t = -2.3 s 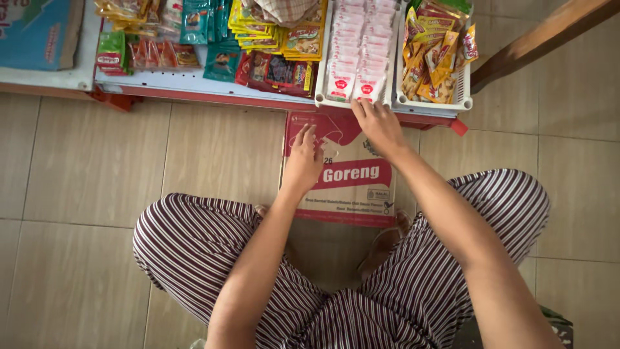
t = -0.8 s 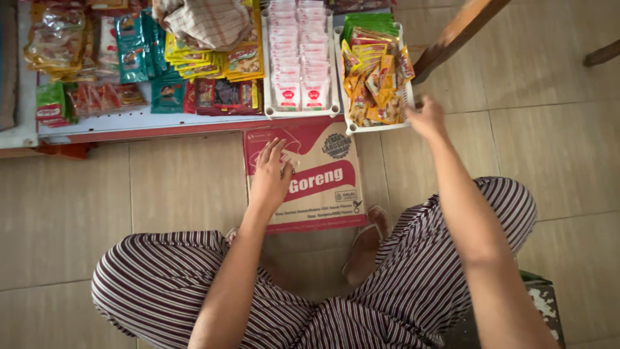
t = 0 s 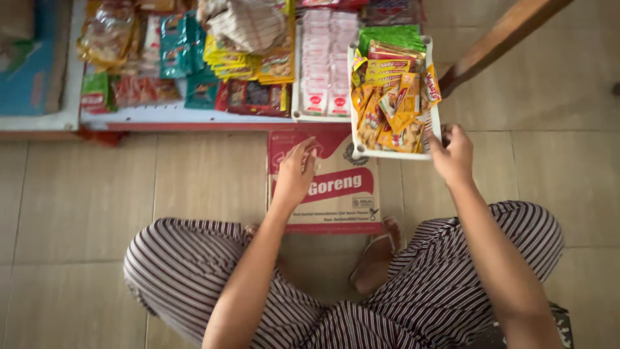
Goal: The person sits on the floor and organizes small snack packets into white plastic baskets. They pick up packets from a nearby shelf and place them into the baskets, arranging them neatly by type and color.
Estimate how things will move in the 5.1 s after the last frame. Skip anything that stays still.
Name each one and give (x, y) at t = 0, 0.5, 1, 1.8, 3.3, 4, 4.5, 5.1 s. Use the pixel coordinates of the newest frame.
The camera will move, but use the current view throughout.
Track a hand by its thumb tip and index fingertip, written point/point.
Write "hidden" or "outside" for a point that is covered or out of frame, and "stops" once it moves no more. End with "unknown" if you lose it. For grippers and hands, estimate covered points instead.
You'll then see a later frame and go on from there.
white plastic basket of colorful sachets: (394, 99) (296, 154) (291, 172) (297, 176) (293, 184) stops
bunch of orange Masako sachets: hidden (283, 196) (283, 196) (283, 196) (263, 221) (262, 205) (299, 186) (336, 169)
left hand: (314, 154)/(313, 137) (257, 167)/(261, 161) (256, 192)/(258, 184) (259, 190)/(258, 178) (277, 208)/(272, 194) (265, 193)/(258, 178) (280, 193)/(278, 177) (264, 189)/(268, 183)
right hand: (427, 134)/(439, 132) (345, 170)/(351, 164) (331, 186)/(339, 176) (330, 189)/(348, 178) (288, 216)/(276, 172) (294, 193)/(292, 162) (326, 167)/(328, 160) (351, 160)/(367, 150)

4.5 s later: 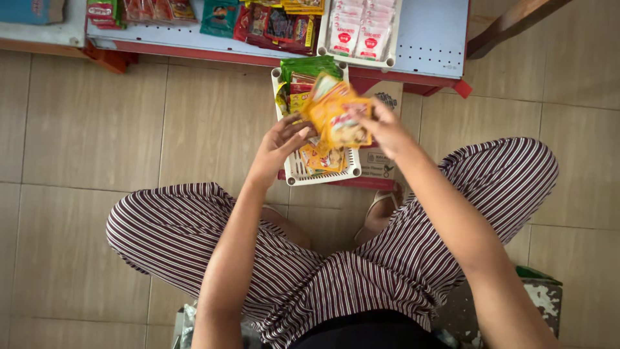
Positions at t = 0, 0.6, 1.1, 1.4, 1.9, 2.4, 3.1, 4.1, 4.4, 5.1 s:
bunch of orange Masako sachets: (340, 116) (374, 108) (364, 137) stops
folded bunch of orange Masako sachets: (324, 126) (324, 126) (324, 126) (325, 136) (324, 133) (323, 128) (381, 96) (374, 100) stops
left hand: (302, 132)/(300, 116) (282, 129)/(286, 123) (303, 143)/(298, 127) (312, 148)/(306, 128) (316, 154)/(310, 135) (317, 142)/(313, 132) (303, 133)/(303, 127) (280, 119)/(282, 112) (284, 120)/(285, 113) (288, 122)/(288, 115)
right hand: (353, 111)/(354, 104) (375, 109)/(394, 99) (358, 123)/(344, 112) (347, 129)/(325, 119) (338, 127)/(330, 116) (332, 133)/(334, 116) (386, 96)/(398, 84) (331, 170)/(337, 144) (334, 171)/(326, 138) (335, 169)/(327, 137)

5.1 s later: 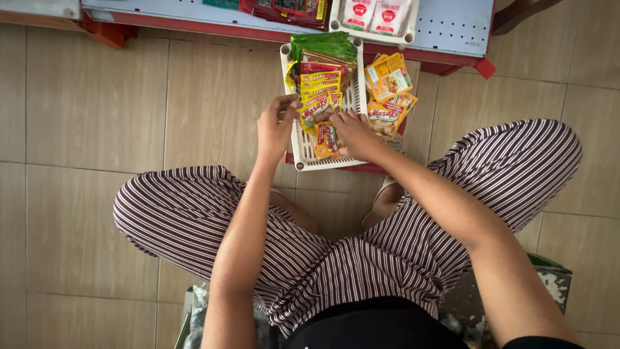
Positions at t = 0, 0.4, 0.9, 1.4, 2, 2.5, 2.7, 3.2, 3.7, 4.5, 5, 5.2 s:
small stack of orange Masako sachets: (331, 140) (330, 140) (329, 140) (333, 142) (383, 76) (382, 77) stops
single yellow Masako sachet: (292, 77) (292, 77) (292, 77) (292, 77) (292, 77) (292, 77) (289, 76) (345, 86) (333, 108) (323, 99) (321, 99) (313, 96)
left hand: (293, 105)/(294, 97) (301, 116)/(302, 98) (295, 113)/(295, 100) (296, 109)/(294, 98) (293, 107)/(292, 95) (292, 109)/(278, 86) (309, 118)/(294, 82) (325, 141)/(351, 117) (322, 115)/(319, 104) (311, 112)/(314, 108) (303, 106)/(304, 102) (301, 103)/(292, 97)
right hand: (341, 154)/(333, 120) (341, 150)/(327, 116) (337, 150)/(327, 118) (339, 154)/(332, 120) (385, 82)/(395, 63) (389, 70)/(406, 50) (347, 86)/(358, 63) (361, 81)/(350, 79) (345, 109)/(341, 96) (340, 109)/(337, 106) (341, 116)/(339, 112) (340, 117)/(339, 109)

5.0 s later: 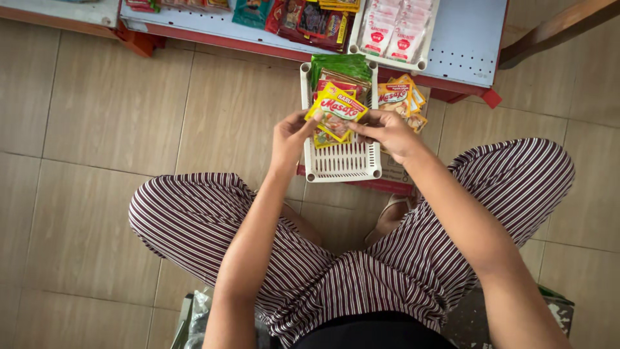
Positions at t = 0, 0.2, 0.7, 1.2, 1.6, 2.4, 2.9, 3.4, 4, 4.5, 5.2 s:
single yellow Masako sachet: (336, 111) (329, 108) (338, 111) (341, 116) (333, 129) (337, 130) (338, 127) (338, 128) (341, 132) (339, 132) (341, 123)
stack of yellow Masako sachets: (328, 137) (328, 137) (328, 137) (328, 137) (328, 137) (325, 118) (325, 123) (330, 130) (337, 128) (340, 124) (336, 119)
left hand: (319, 117)/(319, 113) (317, 114)/(309, 107) (328, 120)/(320, 110) (293, 105)/(309, 110) (302, 117)/(317, 127) (318, 119)/(314, 111) (313, 116)/(313, 105) (317, 120)/(315, 105) (320, 125)/(318, 116) (317, 125)/(319, 115) (310, 110)/(328, 102)
right hand: (353, 128)/(351, 124) (352, 129)/(352, 122) (355, 110)/(355, 101) (350, 123)/(352, 113) (339, 135)/(346, 122) (336, 142)/(359, 118) (336, 138)/(355, 108) (337, 140)/(359, 108) (341, 143)/(362, 114) (339, 140)/(355, 111) (340, 130)/(360, 96)

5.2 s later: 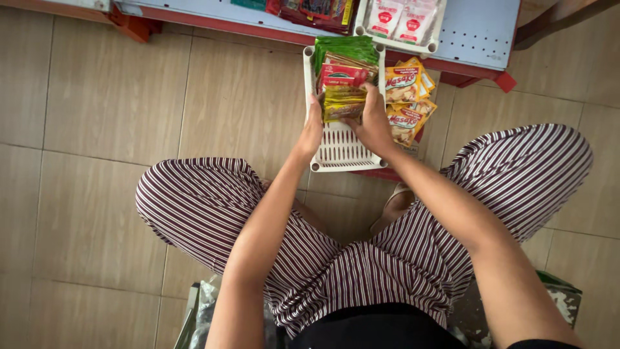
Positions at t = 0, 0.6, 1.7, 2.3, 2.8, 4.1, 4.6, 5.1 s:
left hand: (312, 98)/(331, 90) (315, 100)/(323, 85) (314, 97)/(320, 84) (313, 95)/(323, 81) (310, 97)/(321, 87) (314, 99)/(335, 93) (324, 100)/(312, 82) (329, 115)/(301, 72)
right hand: (343, 119)/(364, 84) (341, 120)/(370, 87) (341, 124)/(366, 91) (344, 121)/(372, 83) (344, 125)/(372, 81) (339, 127)/(373, 83) (342, 127)/(371, 84) (339, 121)/(345, 87)

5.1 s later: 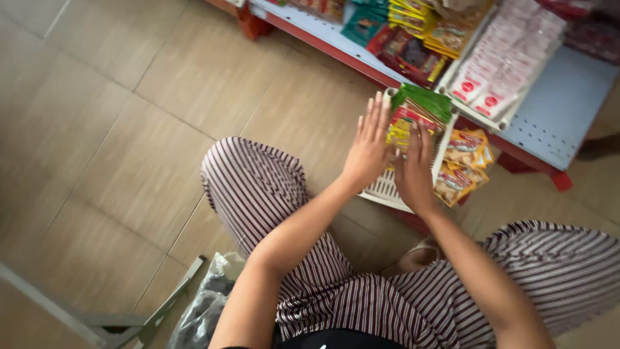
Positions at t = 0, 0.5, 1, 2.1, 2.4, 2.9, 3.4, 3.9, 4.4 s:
small stack of orange Masako sachets: (466, 147) (466, 147) (466, 147) (466, 147) (458, 140) (474, 125) (395, 148) (394, 148) (393, 143)
left hand: (393, 145)/(384, 101) (398, 150)/(394, 107) (397, 150)/(398, 111) (390, 145)/(391, 111) (389, 146)/(389, 111) (391, 144)/(385, 112) (391, 142)/(387, 135) stops
right hand: (399, 153)/(416, 126) (399, 152)/(420, 126) (400, 151)/(425, 125) (444, 145)/(474, 139) (462, 143)/(475, 145) (479, 130)/(490, 127) (420, 140)/(422, 137) (408, 154)/(406, 146) (409, 155)/(404, 148)

